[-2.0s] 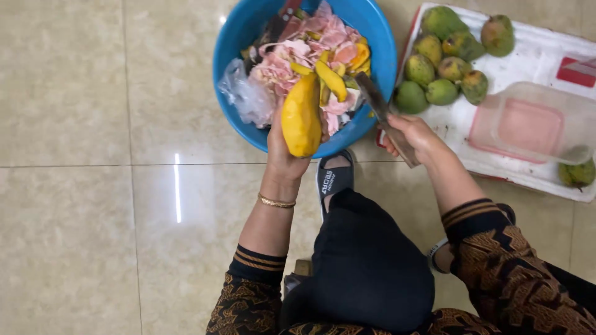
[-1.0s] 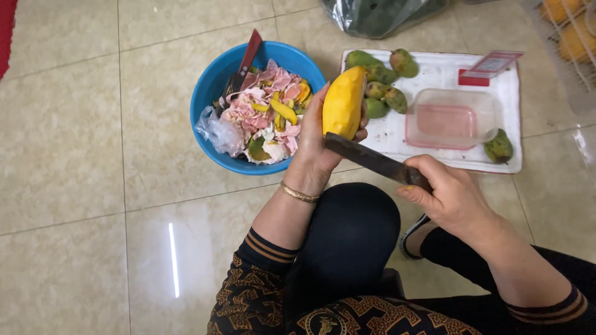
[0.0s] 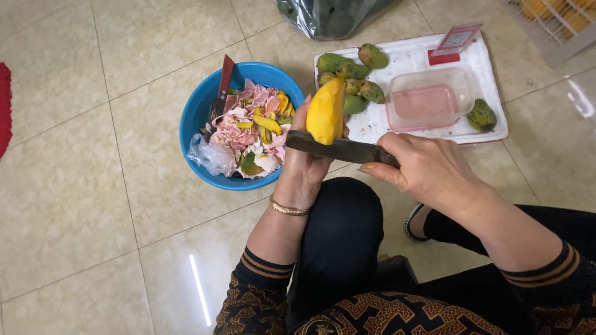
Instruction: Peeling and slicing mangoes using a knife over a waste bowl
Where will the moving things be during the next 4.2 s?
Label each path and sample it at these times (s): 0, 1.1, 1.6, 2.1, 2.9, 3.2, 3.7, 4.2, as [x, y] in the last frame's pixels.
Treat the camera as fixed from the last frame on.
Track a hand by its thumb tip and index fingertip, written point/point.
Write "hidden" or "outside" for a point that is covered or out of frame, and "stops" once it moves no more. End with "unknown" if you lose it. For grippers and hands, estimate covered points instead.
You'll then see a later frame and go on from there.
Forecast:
wooden-handled knife: [354, 152] [352, 121] [362, 95] [434, 43] [430, 123] [485, 91] [477, 90] [480, 88]
partly peeled mango: [326, 111] [331, 113] [333, 105] [401, 68] [396, 111] [376, 103] [371, 99] [365, 81]
left hand: [309, 94]/[337, 101] [318, 101]/[337, 109] [323, 92]/[345, 103] [397, 48]/[411, 65] [396, 96]/[405, 109] [373, 90]/[386, 102] [364, 89]/[383, 95] [354, 69]/[381, 73]
right hand: [367, 167]/[384, 149] [357, 137]/[380, 122] [366, 113]/[385, 100] [437, 55]/[428, 22] [439, 116]/[433, 142] [505, 84]/[470, 93] [492, 84]/[464, 84] [493, 84]/[464, 84]

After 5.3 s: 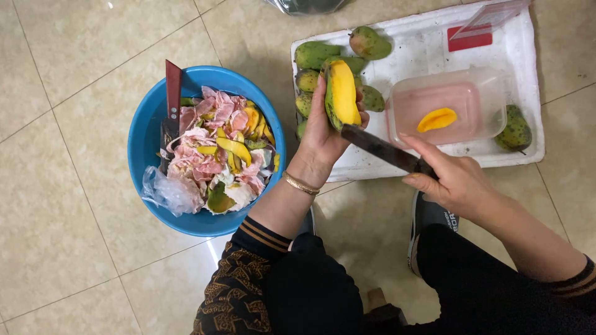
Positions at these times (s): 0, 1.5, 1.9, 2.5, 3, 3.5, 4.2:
wooden-handled knife: [393, 155] [409, 133] [417, 132] [446, 146] [459, 127] [400, 163] [385, 144]
partly peeled mango: [342, 95] [384, 124] [395, 139] [386, 140] [375, 124] [355, 110] [356, 106]
narrow mango slice: hidden [383, 119] [395, 141] [405, 118] stops
left hand: [320, 76]/[352, 85] [371, 106]/[395, 115] [384, 116]/[411, 130] [378, 118]/[410, 127] [356, 106]/[378, 104] [339, 94]/[361, 97] [338, 94]/[352, 89]
right hand: [408, 177]/[404, 136] [406, 153]/[413, 108] [412, 156]/[418, 109] [467, 130]/[441, 168] [475, 133]/[444, 114] [408, 182]/[406, 135] [392, 167]/[395, 113]

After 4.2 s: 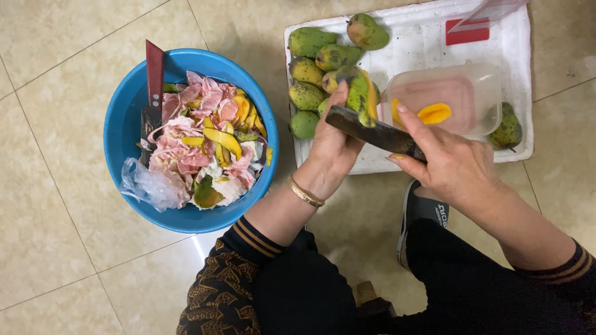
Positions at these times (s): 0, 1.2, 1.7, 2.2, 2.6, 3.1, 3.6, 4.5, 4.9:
wooden-handled knife: [389, 139] [270, 97] [249, 148] [220, 149] [222, 158] [179, 153] [198, 156] [191, 153] [184, 153]
partly peeled mango: [361, 98] [250, 119] [221, 121] [202, 133] [200, 131] [183, 121] [179, 124] [186, 121] [185, 120]
left hand: [343, 85]/[357, 80] [227, 109]/[242, 104] [197, 118]/[218, 113] [178, 132]/[199, 124] [177, 136]/[199, 127] [164, 131]/[185, 121] [155, 133]/[173, 121] [164, 128]/[178, 118] [168, 126]/[183, 117]
right hand: [395, 162]/[401, 107] [269, 93]/[266, 81] [267, 163]/[248, 129] [249, 163]/[224, 135] [239, 172]/[218, 139] [197, 169]/[169, 133] [217, 175]/[194, 136] [203, 173]/[187, 129] [199, 175]/[183, 125]

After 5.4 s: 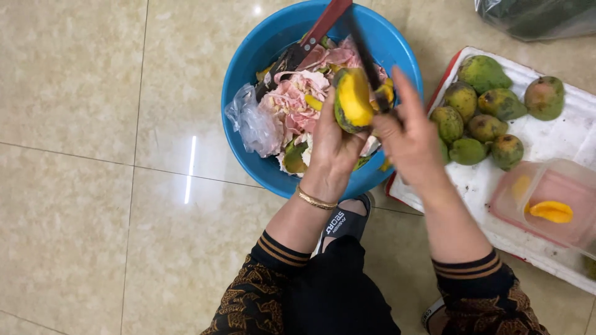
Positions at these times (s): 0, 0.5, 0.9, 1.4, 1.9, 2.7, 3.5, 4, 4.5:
wooden-handled knife: [374, 82] [387, 123] [371, 155] [366, 141] [375, 136] [429, 134] outside [573, 272] outside
partly peeled mango: [353, 99] [335, 106] [334, 104] [344, 100] [349, 105] [401, 146] [549, 240] [532, 231] [506, 178]
curved mango slice: hidden hidden hidden hidden [353, 109] [406, 130] [554, 232] [555, 221] outside
left hand: [333, 80]/[354, 86] [317, 91]/[335, 100] [315, 90]/[333, 102] [327, 92]/[344, 99] [335, 95]/[347, 105] [403, 116]/[418, 130] [567, 220]/[562, 237] [548, 214]/[533, 222] [521, 158]/[492, 160]
right hand: [378, 113]/[397, 69] [389, 130]/[386, 101] [380, 177]/[382, 133] [371, 161]/[376, 120] [376, 156]/[382, 116] [420, 162]/[430, 115] outside [594, 259]/[586, 241] outside

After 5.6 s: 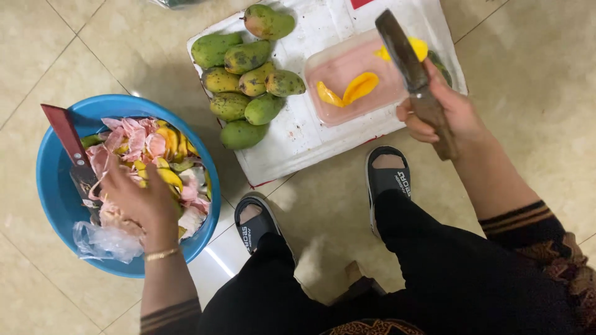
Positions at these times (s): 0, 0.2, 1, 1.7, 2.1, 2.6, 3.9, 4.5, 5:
wooden-handled knife: [416, 82] [407, 92] [445, 82] [442, 83] [380, 106] [256, 130] [234, 157] [197, 222] [195, 284]
partly peeled mango: [170, 190] [159, 199] stops
broad mango slice: [359, 87] [359, 87] [372, 94] [359, 69] [304, 79] [198, 139] [129, 137] [60, 230] [104, 265]
curved mango slice: [408, 49] [374, 67] stops
left hand: [144, 162]/[112, 153] [250, 111]/[249, 86] [365, 90]/[367, 87] [364, 66]/[355, 56] [286, 59]/[296, 57] [182, 142]/[194, 128] [103, 131]/[108, 87] [13, 224]/[11, 127] [30, 247]/[41, 168]
right hand: [426, 74]/[405, 68] [420, 82]/[414, 59] [456, 79]/[448, 64] [443, 96]/[447, 58] [383, 116]/[379, 68] [277, 155]/[248, 100] [255, 179]/[230, 119] [231, 254]/[190, 168] [225, 315]/[164, 226]

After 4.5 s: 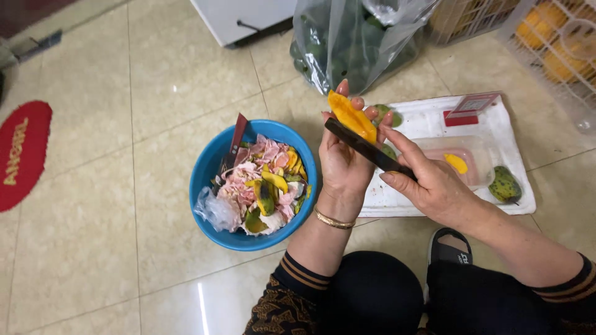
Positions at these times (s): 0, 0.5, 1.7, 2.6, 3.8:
wooden-handled knife: [374, 154] [375, 171] [379, 173] [379, 169] [368, 161]
broad mango slice: [352, 116] [350, 138] [351, 135] [355, 139] [352, 134]
left hand: [326, 113]/[344, 85] [312, 130]/[347, 99] [310, 134]/[347, 103] [317, 135]/[353, 109] [355, 162]/[350, 138]
right hand: [386, 175]/[385, 128] [383, 194]/[379, 136] [377, 191]/[379, 142] [381, 185]/[381, 147] [368, 180]/[368, 138]

